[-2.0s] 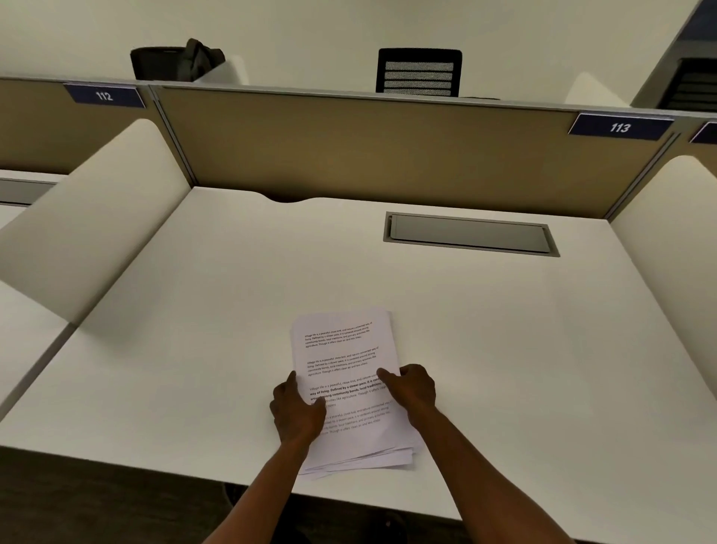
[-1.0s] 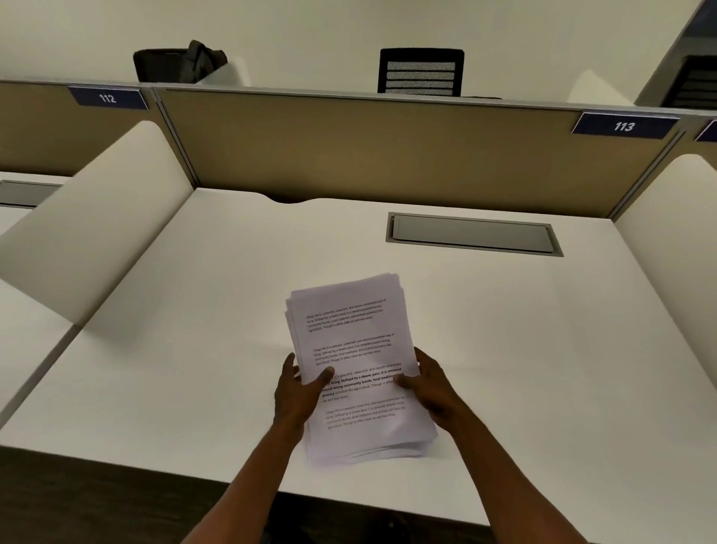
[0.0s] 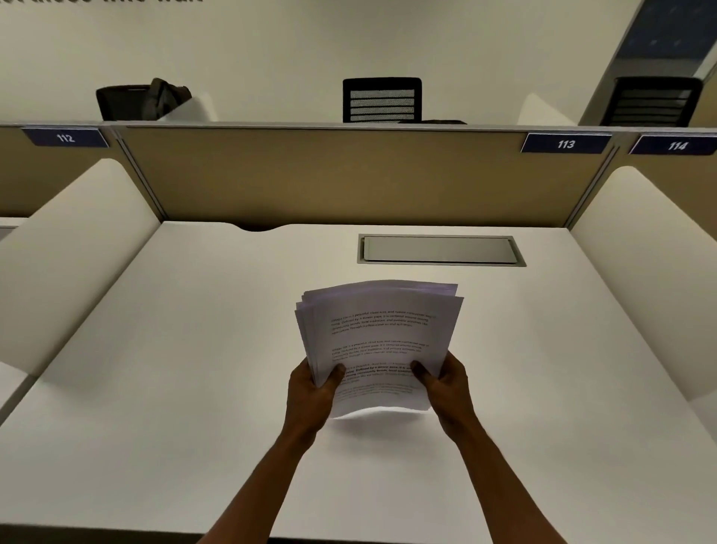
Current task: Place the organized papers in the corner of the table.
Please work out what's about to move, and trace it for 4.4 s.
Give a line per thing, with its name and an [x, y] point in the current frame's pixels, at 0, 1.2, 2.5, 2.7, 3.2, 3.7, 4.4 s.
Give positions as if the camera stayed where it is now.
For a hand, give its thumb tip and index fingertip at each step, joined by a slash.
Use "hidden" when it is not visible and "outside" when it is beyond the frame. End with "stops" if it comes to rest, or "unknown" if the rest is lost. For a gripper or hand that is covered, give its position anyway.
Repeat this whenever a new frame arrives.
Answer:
stack of printed white papers: [379, 351] [364, 367] [371, 374] [370, 369] [374, 368] [361, 362] [364, 357]
left hand: [344, 366]/[337, 354] [330, 331]/[334, 341] [309, 371]/[309, 357] [306, 367]/[308, 359] [301, 352]/[268, 317] [331, 337]/[341, 341] [325, 359]/[325, 344]
right hand: [411, 364]/[415, 347] [412, 350]/[410, 335] [420, 382]/[427, 367] [423, 377]/[427, 366] [429, 360]/[427, 348] [412, 335]/[411, 328] [402, 360]/[402, 343]

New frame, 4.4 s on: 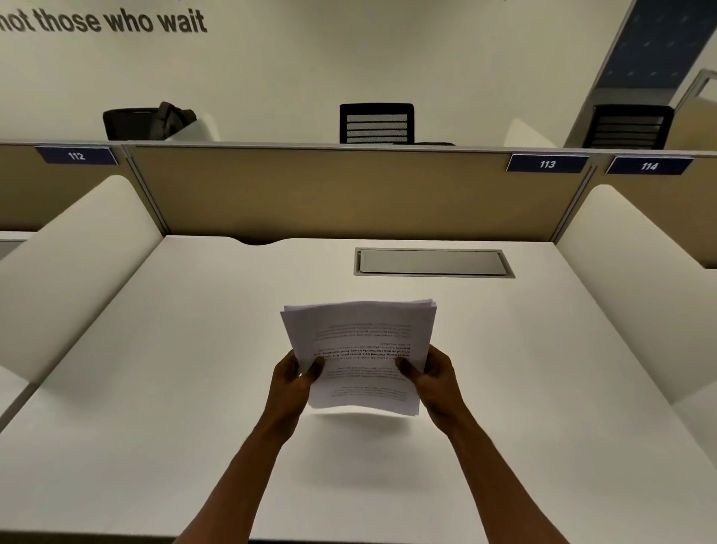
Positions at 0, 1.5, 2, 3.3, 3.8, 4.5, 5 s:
stack of printed white papers: [361, 358] [367, 361] [364, 361] [364, 374] [367, 370] [347, 358] [344, 394]
left hand: [324, 359]/[324, 345] [338, 325]/[344, 301] [297, 330]/[303, 321] [297, 375]/[299, 363] [329, 332]/[312, 289] [302, 310]/[302, 304] [301, 366]/[301, 373]
right hand: [397, 360]/[397, 345] [398, 349]/[390, 341] [432, 365]/[431, 336] [407, 375]/[413, 358] [398, 351]/[392, 332] [418, 332]/[397, 321] [367, 383]/[369, 363]

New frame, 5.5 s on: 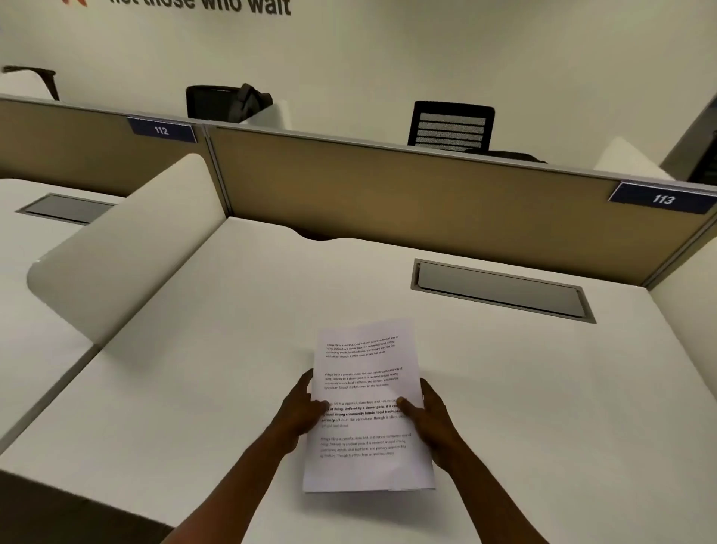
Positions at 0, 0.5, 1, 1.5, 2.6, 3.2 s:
stack of printed white papers: [366, 403] [307, 326] [247, 264] [230, 254] [236, 248] [237, 248]
left hand: [328, 406]/[318, 370] [278, 318]/[261, 298] [215, 261]/[212, 246] [202, 255]/[197, 241] [214, 243]/[204, 232] [216, 247]/[202, 233]
right hand: [396, 399]/[401, 380] [328, 319]/[339, 305] [263, 267]/[273, 259] [249, 258]/[263, 247] [244, 262]/[260, 246] [248, 256]/[268, 243]

